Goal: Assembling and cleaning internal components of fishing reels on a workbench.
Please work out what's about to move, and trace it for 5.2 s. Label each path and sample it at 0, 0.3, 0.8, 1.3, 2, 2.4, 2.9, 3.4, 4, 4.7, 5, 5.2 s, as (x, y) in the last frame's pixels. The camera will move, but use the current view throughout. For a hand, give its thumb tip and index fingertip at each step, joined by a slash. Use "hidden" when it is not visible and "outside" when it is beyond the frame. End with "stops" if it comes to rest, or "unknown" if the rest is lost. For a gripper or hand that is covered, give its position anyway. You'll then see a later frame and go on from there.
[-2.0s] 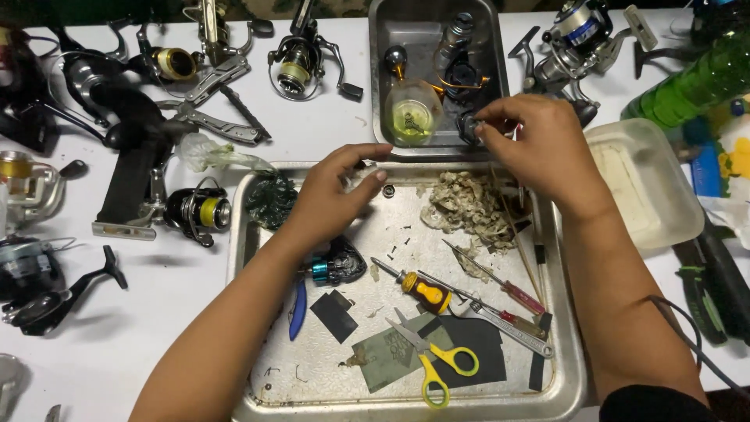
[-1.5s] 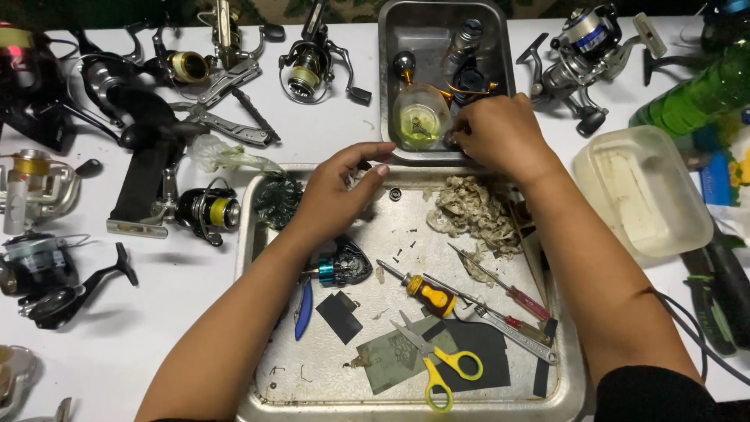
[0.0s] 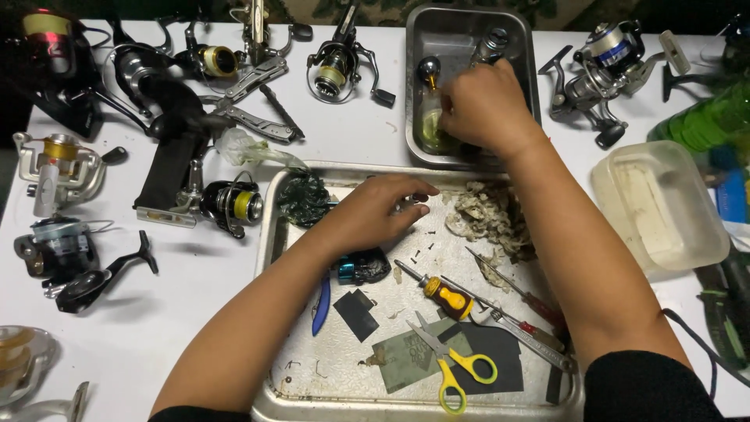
small metal ball bearing: hidden (463, 98) (461, 99) (497, 158) (497, 207) (495, 210) (492, 213) (493, 210) (486, 211) (487, 201) (483, 206) (484, 200)
left hand: (426, 210)/(437, 192) (427, 209)/(438, 192) (428, 205)/(438, 186) (434, 225)/(441, 209) (504, 205)/(508, 206) (486, 217)/(493, 208) (485, 237)/(495, 211) (496, 227)/(493, 216) (482, 217)/(485, 218) (483, 205)/(489, 207) (482, 216)/(484, 217) (482, 206)/(486, 205)
right hand: (450, 114)/(456, 115) (453, 98)/(444, 86) (465, 106)/(455, 96) (506, 174)/(499, 152) (501, 217)/(508, 201) (497, 214)/(499, 208) (496, 214)/(489, 213) (491, 220)/(493, 221) (491, 227)/(491, 214) (507, 250)/(486, 200) (498, 247)/(481, 192) (499, 250)/(484, 194)

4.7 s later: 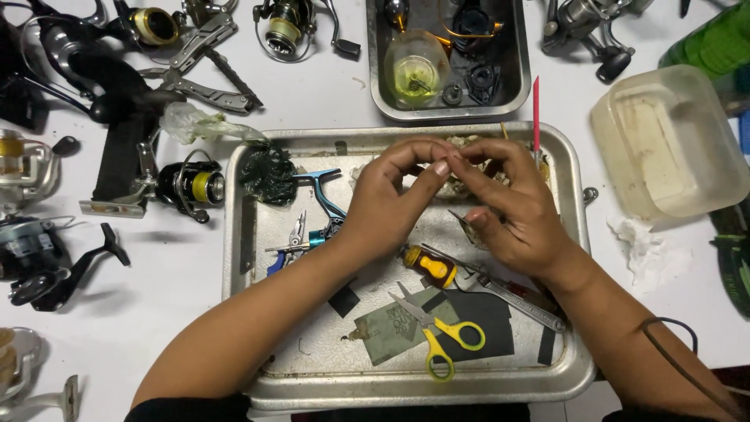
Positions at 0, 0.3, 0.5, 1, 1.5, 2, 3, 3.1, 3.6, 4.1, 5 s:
small metal ball bearing: (449, 161) (446, 166) (446, 159) (452, 181) (461, 176) (467, 176) (469, 176) (474, 171) (477, 182) (467, 166) (462, 163)
left hand: (445, 165)/(453, 166) (447, 177)/(450, 179) (444, 166)/(451, 165) (455, 189)/(457, 186) (441, 185)/(457, 172) (454, 201)/(467, 172) (452, 214)/(468, 180) (461, 224)/(474, 182) (460, 233)/(476, 188) (452, 218)/(468, 166) (448, 205)/(465, 164)
right hand: (471, 215)/(449, 158) (461, 212)/(442, 150) (463, 215)/(445, 153) (455, 194)/(455, 178) (464, 182)/(462, 174) (469, 181)/(472, 172) (471, 193)/(477, 184) (475, 188)/(480, 180) (478, 196)/(487, 190) (473, 181)/(483, 173) (462, 181)/(472, 173)

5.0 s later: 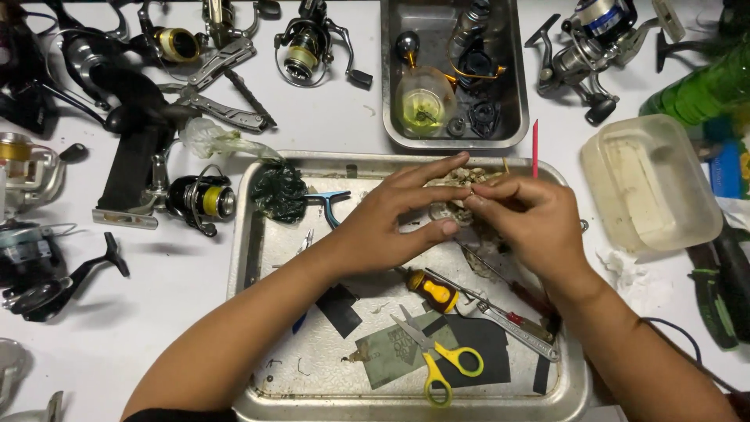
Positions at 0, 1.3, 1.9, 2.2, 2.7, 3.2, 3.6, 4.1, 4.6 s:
small metal ball bearing: (470, 191) (436, 185) (435, 198) (434, 197) (442, 202) (449, 207) (434, 186) (443, 194) (451, 207)
left hand: (459, 229)/(474, 192) (429, 185)/(446, 183) (442, 204)/(446, 198) (440, 201)/(449, 197) (460, 236)/(467, 228) (458, 212)/(468, 194) (442, 195)/(448, 182) (450, 204)/(454, 194) (456, 214)/(458, 204)
right hand: (467, 207)/(477, 200) (442, 195)/(444, 189) (436, 201)/(436, 195) (446, 209)/(433, 190) (459, 234)/(422, 195) (474, 239)/(434, 179) (478, 239)/(437, 177) (483, 225)/(438, 167) (477, 221)/(437, 167)

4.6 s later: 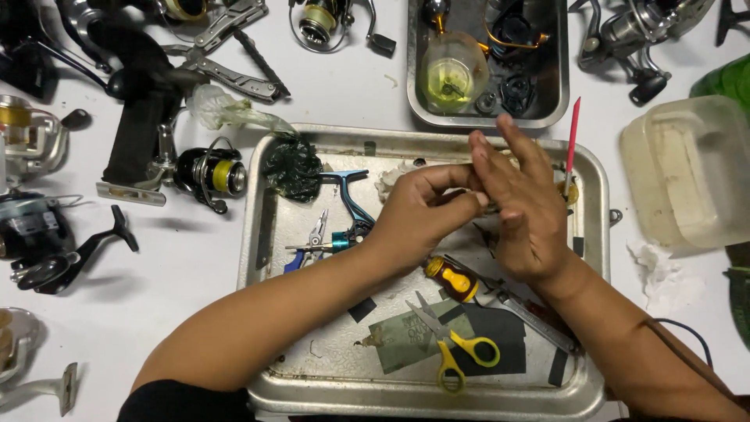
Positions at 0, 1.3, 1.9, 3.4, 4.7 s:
small metal ball bearing: (484, 193) (488, 202) (466, 154) (489, 168) (478, 179)
left hand: (489, 202)/(492, 190) (491, 214)/(493, 203) (472, 159)/(479, 149) (475, 195)/(491, 170) (479, 187)/(481, 169)
right hand: (515, 212)/(472, 149) (510, 211)/(470, 152) (515, 211)/(468, 167) (486, 178)/(490, 164) (476, 183)/(475, 181)

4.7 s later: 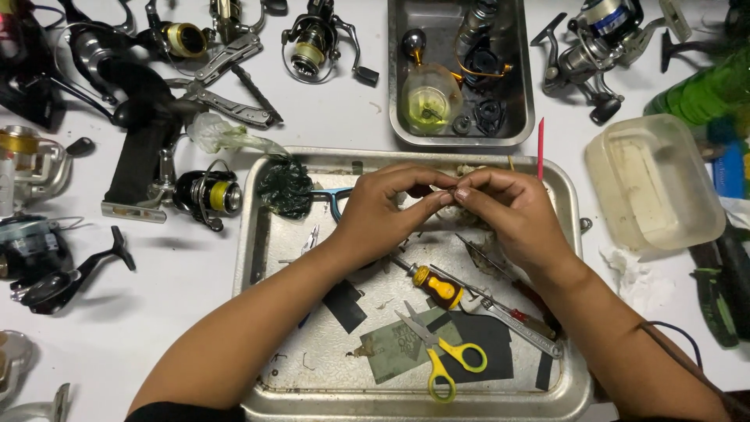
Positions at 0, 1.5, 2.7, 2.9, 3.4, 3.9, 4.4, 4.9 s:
small metal ball bearing: (454, 190) (433, 221) (411, 234) (449, 154) (438, 96) hidden hidden hidden
left hand: (454, 197)/(455, 181) (447, 254)/(436, 136) (389, 259)/(350, 116) (387, 236)/(363, 112) (355, 123)/(343, 71) (357, 125)/(352, 76) stops
right hand: (453, 195)/(452, 193) (431, 224)/(423, 224) (394, 248)/(398, 237) (449, 154)/(447, 153) (442, 94)/(447, 101) (458, 100)/(455, 103) (449, 100)/(446, 104) (430, 89)/(451, 82)

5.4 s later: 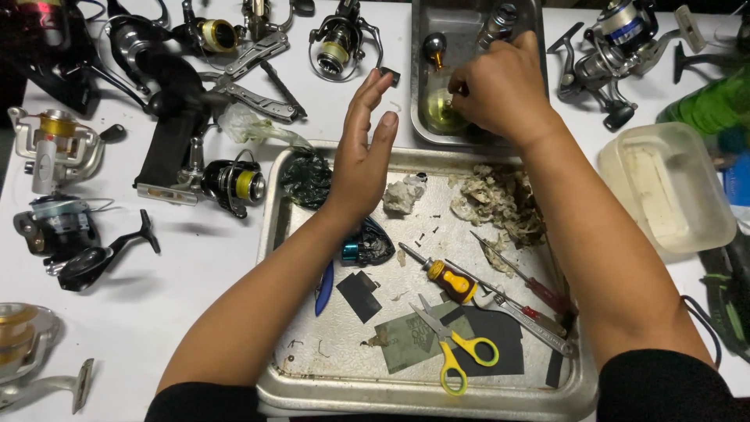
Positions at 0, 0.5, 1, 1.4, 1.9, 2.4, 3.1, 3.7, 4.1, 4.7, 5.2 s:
small metal ball bearing: (455, 89) (446, 86) (472, 133) (478, 189) (475, 195) (442, 173) (434, 153) (432, 156) (433, 155) (441, 158) (478, 212)
narrow black sandpaper strip: (452, 316) (452, 316) (452, 316) (452, 316) (452, 316) (452, 316) (452, 316) (452, 316) (448, 301) (473, 230) (477, 225)
left hand: (391, 115)/(390, 76) (411, 132)/(408, 93) (443, 161)/(451, 136) (470, 196)/(476, 191) (468, 196)/(471, 194) (437, 174)/(430, 178) (432, 157)/(433, 154) (433, 162)/(438, 149) (433, 161)/(439, 150) (440, 166)/(446, 150) (473, 218)/(473, 207)
right hand: (452, 98)/(457, 94) (446, 91)/(449, 79) (476, 134)/(474, 127) (481, 191)/(484, 181) (482, 198)/(478, 192) (481, 205)/(483, 182) (504, 183)/(488, 172) (463, 319)/(469, 316) (463, 324)/(467, 312) (483, 241)/(481, 251) (483, 234)/(482, 233)

